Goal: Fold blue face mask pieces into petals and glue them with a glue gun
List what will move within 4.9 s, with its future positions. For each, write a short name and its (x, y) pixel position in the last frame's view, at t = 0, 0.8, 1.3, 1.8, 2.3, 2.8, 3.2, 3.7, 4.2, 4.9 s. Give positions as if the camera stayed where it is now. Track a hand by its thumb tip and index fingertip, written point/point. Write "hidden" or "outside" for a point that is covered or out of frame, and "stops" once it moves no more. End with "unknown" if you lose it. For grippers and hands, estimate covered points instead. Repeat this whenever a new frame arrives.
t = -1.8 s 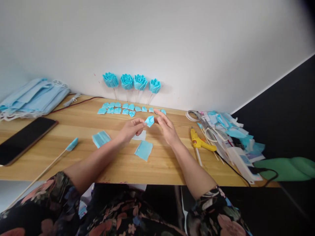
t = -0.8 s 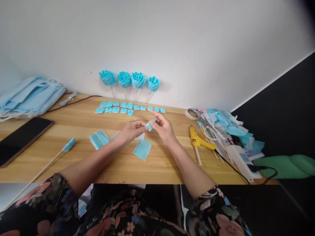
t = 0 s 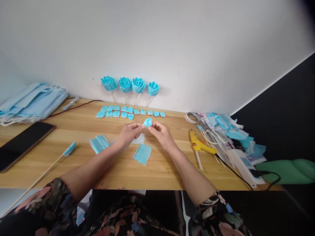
folded blue mask petal: (148, 123) (149, 125) (149, 129) (146, 121) (152, 118) (147, 122) (144, 124) (147, 124) (147, 129) (149, 128)
left hand: (148, 125)/(144, 130) (149, 128)/(144, 133) (150, 131)/(145, 134) (147, 125)/(143, 129) (139, 120)/(139, 126) (143, 120)/(145, 123) (144, 123)/(141, 126) (145, 122)/(144, 119) (148, 128)/(144, 131) (151, 131)/(144, 136)
right hand: (148, 127)/(152, 131) (148, 127)/(150, 131) (151, 124)/(150, 118) (154, 121)/(151, 126) (154, 121)/(154, 126) (149, 125)/(150, 130) (148, 127)/(146, 132) (147, 129)/(153, 135) (151, 125)/(149, 127) (153, 123)/(147, 123)

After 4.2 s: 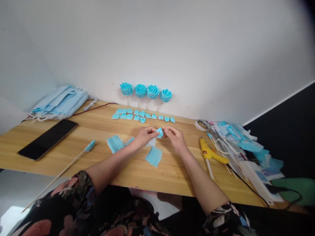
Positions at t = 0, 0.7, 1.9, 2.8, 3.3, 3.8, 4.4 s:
folded blue mask petal: (159, 132) (162, 132) (163, 129) (161, 129) (165, 133) (162, 126) (162, 129)
left hand: (162, 132)/(157, 135) (164, 135)/(157, 139) (162, 132)/(159, 135) (162, 133)/(155, 136) (165, 137)/(160, 139) (162, 130)/(159, 133) (161, 129)/(159, 127)
right hand: (164, 129)/(161, 131) (166, 128)/(160, 127) (165, 128)/(164, 131) (165, 129)/(161, 132) (172, 125)/(169, 118) (163, 131)/(164, 134) (161, 133)/(163, 138)

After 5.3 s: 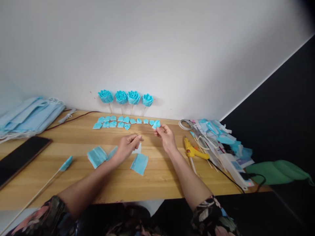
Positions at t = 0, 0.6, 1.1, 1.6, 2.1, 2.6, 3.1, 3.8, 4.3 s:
folded blue mask petal: (156, 125) (142, 134) (163, 122) stops
left hand: (143, 136)/(142, 143) (141, 135)/(138, 138) (139, 132)/(137, 127) (139, 132)/(138, 131) (130, 125)/(127, 130) (153, 182)/(151, 190) (156, 202)/(150, 206) (157, 193)/(153, 192) (146, 189)/(143, 191)
right hand: (156, 128)/(157, 126) (145, 136)/(146, 138) (166, 124)/(166, 126) unknown

